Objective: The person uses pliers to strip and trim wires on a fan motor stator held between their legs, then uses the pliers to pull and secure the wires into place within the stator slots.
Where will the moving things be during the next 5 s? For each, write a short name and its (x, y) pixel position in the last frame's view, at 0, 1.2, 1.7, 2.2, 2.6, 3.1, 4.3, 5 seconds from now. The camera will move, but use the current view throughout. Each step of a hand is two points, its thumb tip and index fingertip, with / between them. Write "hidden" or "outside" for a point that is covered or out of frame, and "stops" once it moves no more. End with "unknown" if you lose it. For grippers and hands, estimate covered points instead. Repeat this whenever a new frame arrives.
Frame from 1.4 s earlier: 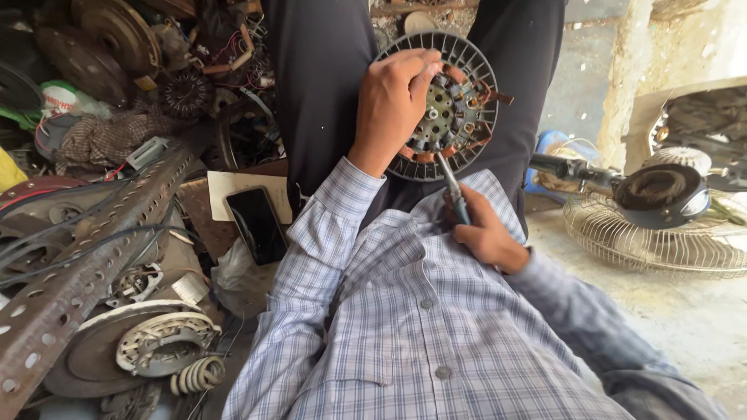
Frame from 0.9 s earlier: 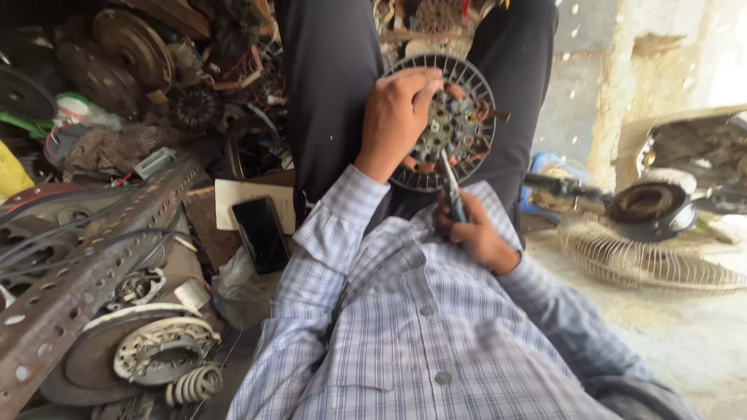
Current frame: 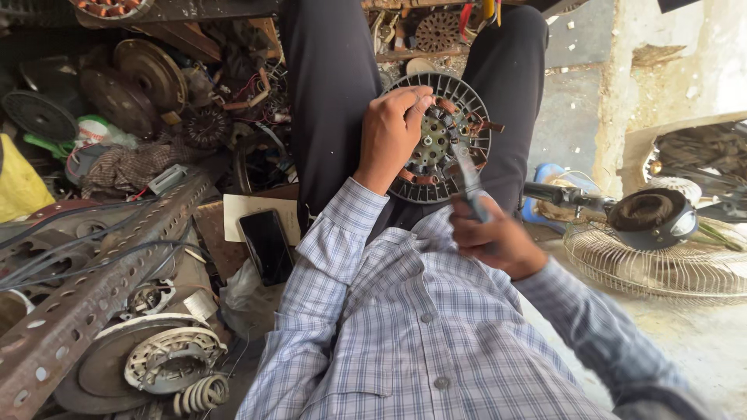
teal-handled long-nose pliers: (472, 189) (472, 232) (469, 227) (460, 221) (460, 209) (455, 205) (503, 165) (483, 208)
left hand: (427, 94)/(426, 91) (443, 104)/(440, 95) (452, 104)/(451, 102) (445, 97)/(444, 95) (436, 92)/(434, 89) (437, 94)/(436, 91) (436, 99)/(431, 95) (435, 107)/(445, 95)
right hand: (472, 239)/(469, 217) (497, 269)/(470, 251) (492, 266)/(467, 249) (475, 264)/(458, 240) (465, 244)/(457, 223) (461, 244)/(447, 214) (529, 196)/(491, 183) (499, 245)/(484, 225)

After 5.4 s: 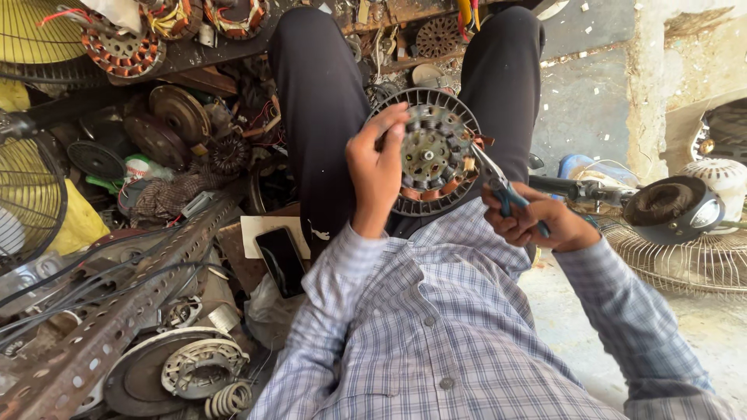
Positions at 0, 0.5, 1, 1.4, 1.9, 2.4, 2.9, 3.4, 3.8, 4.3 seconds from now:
teal-handled long-nose pliers: (500, 183) (504, 211) (490, 216) (486, 211) (477, 197) (471, 196) (477, 197) (489, 195) (486, 165) (491, 223)
left hand: (398, 125)/(405, 116) (393, 138)/(395, 127) (421, 108)/(422, 111) (421, 110)/(418, 116) (419, 109)/(414, 116) (418, 110)/(414, 116) (420, 115)/(416, 118) (420, 115)/(417, 119) (415, 120)/(413, 120) (416, 122)/(414, 122)
right hand: (525, 226)/(497, 206) (531, 250)/(497, 232) (522, 251)/(494, 236) (503, 246)/(484, 227) (491, 230)/(468, 205) (486, 233)/(469, 217) (488, 221)/(489, 208) (496, 229)/(492, 215) (505, 192)/(490, 189) (514, 255)/(494, 247)

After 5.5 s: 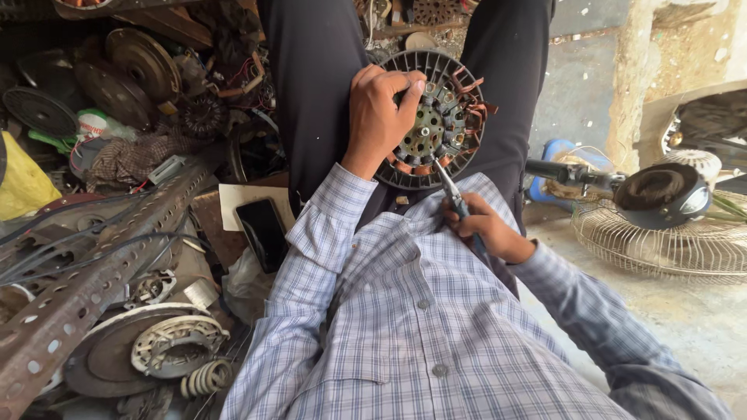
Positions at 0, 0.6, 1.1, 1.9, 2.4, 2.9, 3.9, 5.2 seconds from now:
teal-handled long-nose pliers: (454, 196) (457, 192) (480, 175) (481, 104) (512, 141) (465, 215) (471, 211) (454, 193)
left hand: (422, 84)/(417, 93) (421, 87)/(419, 88) (414, 76)/(413, 78) (424, 82)/(415, 87) (424, 66)/(413, 68) (438, 89)/(434, 82) (425, 84)/(422, 80) (413, 82)/(411, 74)
right hand: (462, 232)/(447, 217) (459, 226)/(458, 216) (479, 225)/(482, 210) (493, 138)/(487, 128) (523, 183)/(508, 166) (491, 253)/(469, 242) (495, 246)/(474, 234) (455, 220)/(452, 206)

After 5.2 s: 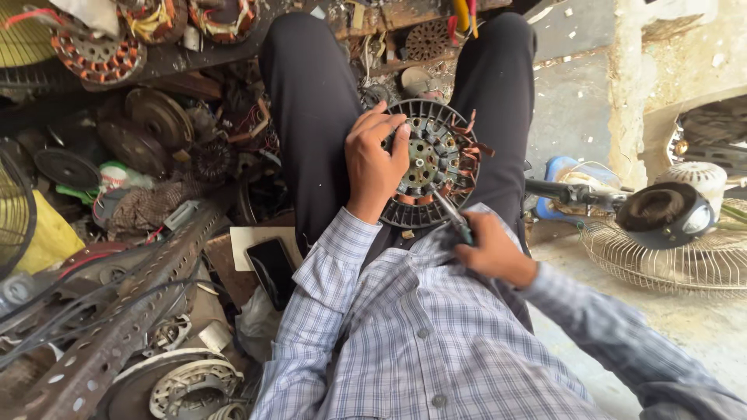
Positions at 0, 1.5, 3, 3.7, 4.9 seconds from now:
teal-handled long-nose pliers: (456, 219) (450, 222) (453, 52) (474, 222) (442, 225)
fan motor stator in round black ribbed housing: (419, 163) (405, 173) (416, 164) (405, 161) (409, 166)
left hand: (406, 124)/(403, 116) (395, 132)/(391, 125) (395, 130)/(394, 125) (409, 123)/(401, 112) (401, 121)/(399, 116)
right hand: (460, 246)/(456, 232) (455, 261)/(440, 235) (464, 97)/(449, 73) (506, 273)/(467, 246) (446, 255)/(443, 216)

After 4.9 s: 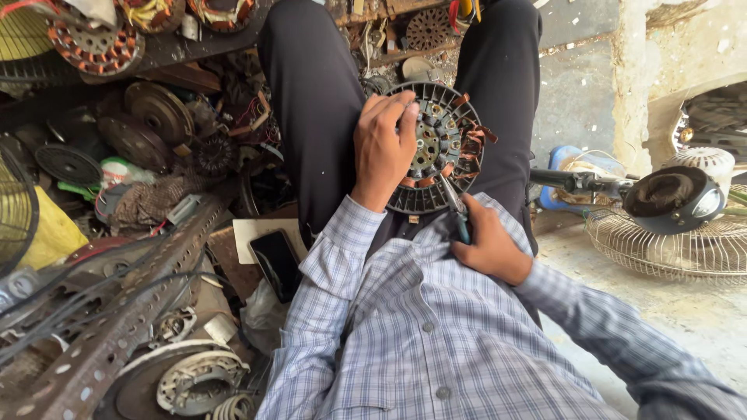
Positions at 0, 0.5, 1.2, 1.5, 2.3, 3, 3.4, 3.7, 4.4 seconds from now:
teal-handled long-nose pliers: (456, 210) (458, 202) (451, 23) outside (466, 224) (453, 214) (456, 208) (463, 198) (466, 194)
left hand: (413, 100)/(410, 95) (413, 101)/(413, 99) (408, 109)/(403, 96) (407, 107)/(400, 94) (434, 106)/(436, 96) (420, 101)/(422, 95) (420, 106)/(420, 95) stops
right hand: (460, 240)/(457, 201) (467, 234)/(457, 198) (461, 83)/(459, 66) (435, 21)/(430, 17) (495, 265)/(468, 248) (454, 250)/(446, 209) (455, 236)/(457, 204) (461, 232)/(454, 193) (462, 237)/(458, 212)

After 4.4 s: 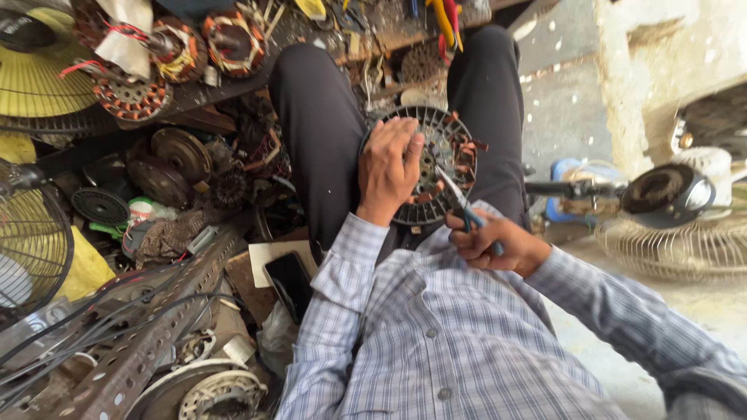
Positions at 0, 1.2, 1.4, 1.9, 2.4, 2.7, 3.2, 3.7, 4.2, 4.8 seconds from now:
teal-handled long-nose pliers: (466, 209) (505, 114) (466, 189) (458, 247) (457, 239) (456, 236) (455, 233) (443, 226) (446, 222) (446, 213)
fan motor stator in round black ribbed housing: (419, 165) (449, 183) (409, 173) (397, 185) (408, 171) (406, 169) (405, 169) (406, 164) (404, 171) (403, 171)
left hand: (419, 133)/(413, 120) (440, 165)/(436, 161) (419, 133)/(413, 120) (391, 157)/(391, 145) (407, 143)/(408, 133) (405, 140)/(406, 130) (405, 141)/(404, 132) (400, 140)/(397, 130) (398, 145)/(392, 130) (401, 148)/(389, 130)
right hand: (465, 250)/(460, 227) (514, 138)/(487, 133) (481, 218)/(448, 205) (481, 281)/(456, 265) (483, 272)/(460, 258) (482, 264)/(460, 254) (480, 267)/(458, 253) (445, 259)/(437, 223) (451, 251)/(439, 224) (455, 242)/(450, 217)

